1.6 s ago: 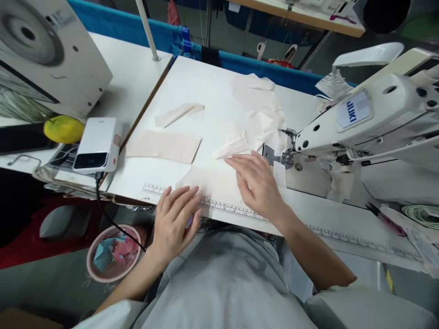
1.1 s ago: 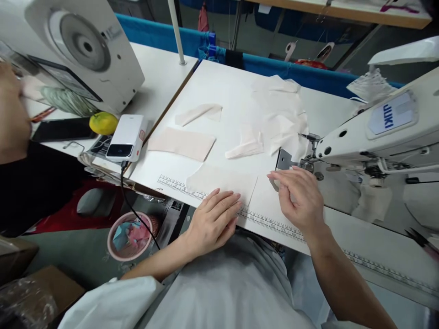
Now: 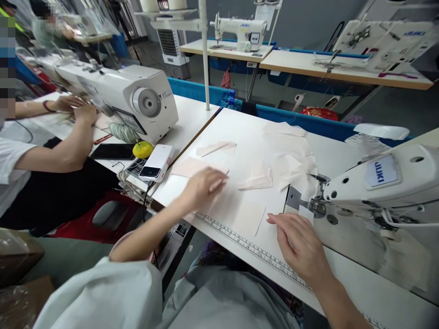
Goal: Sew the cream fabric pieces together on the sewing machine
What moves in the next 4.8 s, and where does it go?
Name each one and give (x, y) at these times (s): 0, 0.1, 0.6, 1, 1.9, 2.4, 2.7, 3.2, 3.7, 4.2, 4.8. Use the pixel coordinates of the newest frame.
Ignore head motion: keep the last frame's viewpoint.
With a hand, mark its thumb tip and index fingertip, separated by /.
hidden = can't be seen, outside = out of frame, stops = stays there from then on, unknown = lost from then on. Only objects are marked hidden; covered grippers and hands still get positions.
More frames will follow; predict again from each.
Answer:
flat cream fabric panel: (237, 210) (237, 210) (237, 210) (237, 210) (225, 190) (229, 162) stops
thin cream fabric panel: (216, 148) (224, 148) (213, 130) (164, 170) (182, 223) (203, 213) (226, 217) (229, 213) (224, 208) (223, 209) (230, 214)
left hand: (224, 183)/(231, 180) (219, 155)/(223, 152) (210, 119)/(210, 123) (172, 150)/(165, 156) (184, 211)/(186, 216) (213, 201)/(213, 207) (221, 206)/(222, 205) (214, 196)/(216, 194) (208, 190)/(212, 186) (194, 215)/(203, 203) (209, 234)/(219, 216)
right hand: (280, 228)/(267, 217) (279, 227)/(266, 216) (282, 226)/(270, 214) (246, 212)/(244, 198) (221, 168)/(218, 169) (218, 192)/(215, 181) (239, 206)/(238, 205) (250, 205)/(247, 206) (249, 202)/(249, 206) (259, 205)/(248, 196) (265, 216)/(250, 201)

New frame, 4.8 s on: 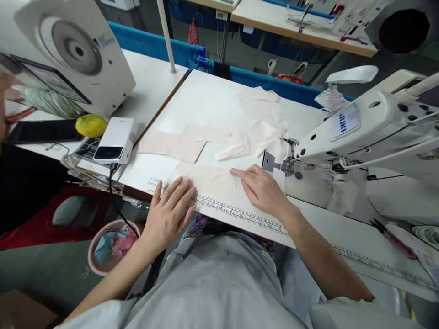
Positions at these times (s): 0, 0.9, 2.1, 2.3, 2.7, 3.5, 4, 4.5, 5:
thin cream fabric panel: (208, 180) (208, 180) (208, 180) (208, 180) (215, 191) (243, 212) (260, 194) (263, 187) (261, 187)
left hand: (193, 207)/(200, 188) (240, 234)/(243, 209) (233, 231)/(239, 209) (230, 226)/(238, 207) (225, 223)/(234, 219) (253, 189)/(248, 192) (280, 178)/(277, 180) (278, 170)/(278, 173) (276, 170)/(275, 172)
right hand: (245, 181)/(230, 169) (251, 185)/(236, 177) (252, 182)/(238, 177) (267, 185)/(251, 176) (275, 224)/(260, 218) (265, 225)/(252, 220) (297, 208)/(282, 202) (294, 198)/(286, 198) (291, 197)/(284, 198)

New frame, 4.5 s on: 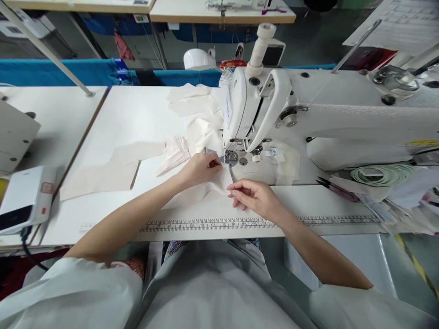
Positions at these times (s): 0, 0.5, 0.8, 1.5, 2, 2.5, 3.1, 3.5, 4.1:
left hand: (217, 166)/(219, 169) (218, 166)/(219, 167) (219, 166)/(218, 167) (220, 166)/(219, 168) (221, 166)/(218, 167) (192, 180)/(191, 175) (172, 194)/(171, 181) (171, 211)/(175, 204) (186, 210)/(190, 205)
right hand: (230, 192)/(228, 193) (231, 191)/(229, 193) (231, 191)/(229, 193) (236, 178)/(230, 171) (230, 178)/(227, 168) (233, 177)/(226, 168) (233, 176)/(225, 168) (231, 178)/(226, 169) (240, 178)/(226, 168)

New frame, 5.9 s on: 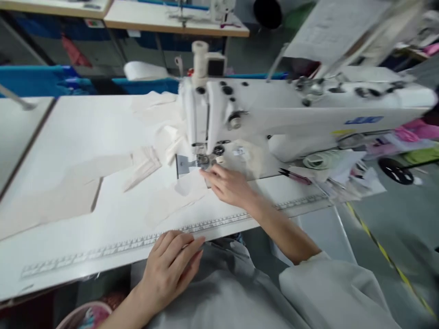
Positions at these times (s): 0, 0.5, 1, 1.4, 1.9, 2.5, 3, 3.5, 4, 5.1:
small sheer fabric piece: hidden (259, 162) (262, 160) (259, 159) (262, 161) (275, 181) (230, 210) (229, 199) (235, 206) (231, 207)
left hand: (197, 246)/(206, 238) (251, 218)/(258, 207) (255, 166)/(260, 156) (251, 155)/(254, 156) (246, 154)/(249, 155) (272, 172)/(269, 168) (225, 202)/(222, 207) (215, 191)/(214, 185) (240, 243)/(245, 225) (245, 259)/(249, 233)
right hand: (214, 180)/(203, 173) (264, 163)/(263, 157) (264, 160)/(259, 162) (265, 160)/(258, 159) (275, 161)/(267, 161) (304, 202)/(297, 206) (236, 208)/(232, 201) (242, 199)/(237, 191) (244, 198)/(240, 188) (246, 208)/(227, 199)

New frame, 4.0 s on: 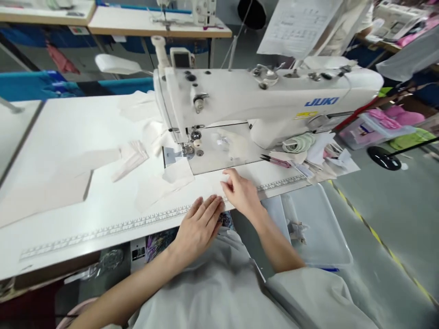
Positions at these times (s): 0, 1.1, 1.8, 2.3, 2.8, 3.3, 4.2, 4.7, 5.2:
small sheer fabric piece: (214, 187) (210, 188) (210, 188) (210, 188) (210, 188) (210, 188) (210, 188) (198, 193) (207, 194)
left hand: (220, 220)/(225, 204) (226, 233)/(229, 211) (223, 235)/(226, 212) (220, 230)/(221, 209) (219, 232)/(221, 210) (217, 233)/(220, 213) (210, 221)/(218, 208) (206, 215)/(213, 214) (184, 213)/(189, 199)
right hand: (225, 181)/(221, 174) (225, 189)/(208, 182) (235, 182)/(220, 175) (233, 186)/(220, 180) (229, 187)/(214, 179) (225, 189)/(209, 180) (226, 190)/(211, 182) (211, 213)/(201, 198) (212, 181)/(214, 187)

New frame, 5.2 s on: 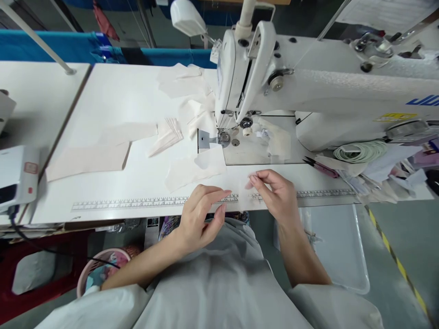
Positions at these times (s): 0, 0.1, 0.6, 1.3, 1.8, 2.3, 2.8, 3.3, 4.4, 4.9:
small sheer fabric piece: (245, 190) (243, 185) (241, 185) (239, 182) (236, 175) (216, 159) stops
left hand: (222, 206)/(233, 194) (223, 206)/(234, 195) (232, 198)/(235, 183) (243, 228)/(247, 205) (220, 194)/(225, 184) (211, 150)/(205, 149) (210, 148)/(208, 149) stops
right hand: (252, 177)/(252, 184) (251, 173)/(251, 179) (250, 178)/(249, 183) (253, 181)/(243, 169) (247, 165)/(238, 160) (228, 151)/(225, 151) (226, 153)/(224, 152) (225, 155)/(223, 153) (229, 152)/(221, 149) (226, 154)/(218, 147)

